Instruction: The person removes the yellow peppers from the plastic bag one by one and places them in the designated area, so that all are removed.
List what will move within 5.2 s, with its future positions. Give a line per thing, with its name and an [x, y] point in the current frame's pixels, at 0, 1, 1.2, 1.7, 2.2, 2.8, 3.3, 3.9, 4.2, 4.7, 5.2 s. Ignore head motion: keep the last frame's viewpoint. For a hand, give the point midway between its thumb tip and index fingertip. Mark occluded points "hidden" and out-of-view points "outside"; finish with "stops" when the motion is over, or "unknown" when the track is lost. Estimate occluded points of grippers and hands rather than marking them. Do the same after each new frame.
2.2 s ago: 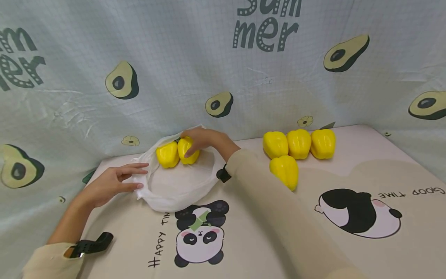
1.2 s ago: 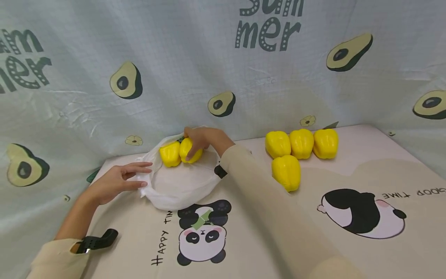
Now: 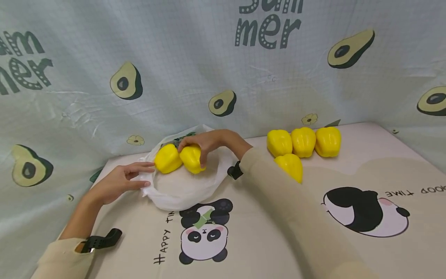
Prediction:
yellow bell pepper: [192, 159] [225, 151] [235, 151] [251, 150] [266, 151] [277, 152] [285, 146] [292, 142] [296, 143] [305, 148] [316, 148]
right hand: [188, 159] [219, 152] [229, 151] [246, 151] [261, 151] [272, 152] [279, 148] [287, 141] [292, 142] [300, 147] [309, 147]

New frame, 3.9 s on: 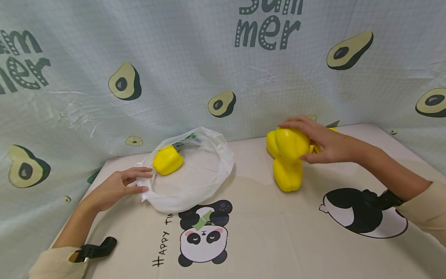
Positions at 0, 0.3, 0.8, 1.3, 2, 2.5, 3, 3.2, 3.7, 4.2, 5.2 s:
yellow bell pepper: [292, 143] [297, 144] [306, 149] [316, 149] [323, 156] [325, 157] [324, 160] [323, 163] [321, 167] [318, 167] [315, 166]
right hand: [287, 142] [292, 143] [300, 148] [309, 148] [313, 156] [315, 158] [314, 159] [314, 162] [313, 167] stops

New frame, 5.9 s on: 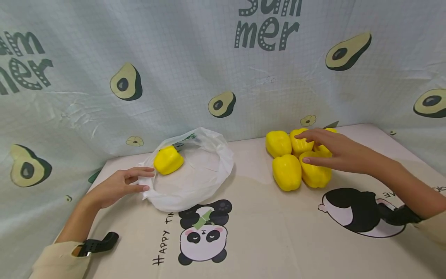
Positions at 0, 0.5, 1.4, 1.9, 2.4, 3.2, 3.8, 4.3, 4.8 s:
yellow bell pepper: [169, 160] [169, 160] [169, 160] [168, 159] [171, 164] [170, 166] [176, 164] [190, 157] [208, 158]
right hand: [297, 151] [252, 149] [186, 147] [165, 153] [166, 159] [164, 165] [170, 164] [184, 159] [202, 160]

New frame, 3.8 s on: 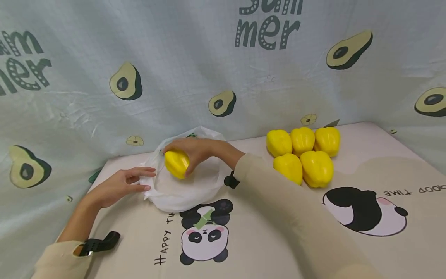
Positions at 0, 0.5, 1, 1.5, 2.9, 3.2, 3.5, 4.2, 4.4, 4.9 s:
yellow bell pepper: [177, 164] [191, 157] [209, 158] [221, 156] [249, 145] [258, 142] [265, 142] [282, 142] [287, 143] [307, 143]
right hand: [171, 164] [185, 159] [203, 160] [216, 158] [245, 148] [253, 144] [261, 143] [277, 144] [283, 144] [301, 146]

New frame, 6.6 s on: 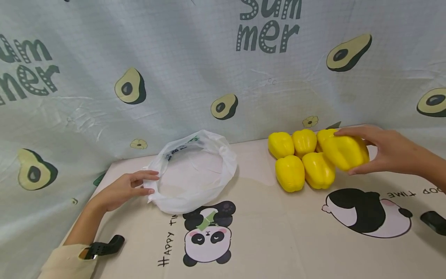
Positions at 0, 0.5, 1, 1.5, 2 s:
yellow bell pepper: [346, 153] [351, 153] [353, 156] [350, 163] [348, 168]
right hand: [338, 155] [344, 155] [344, 158] [339, 167] [335, 170]

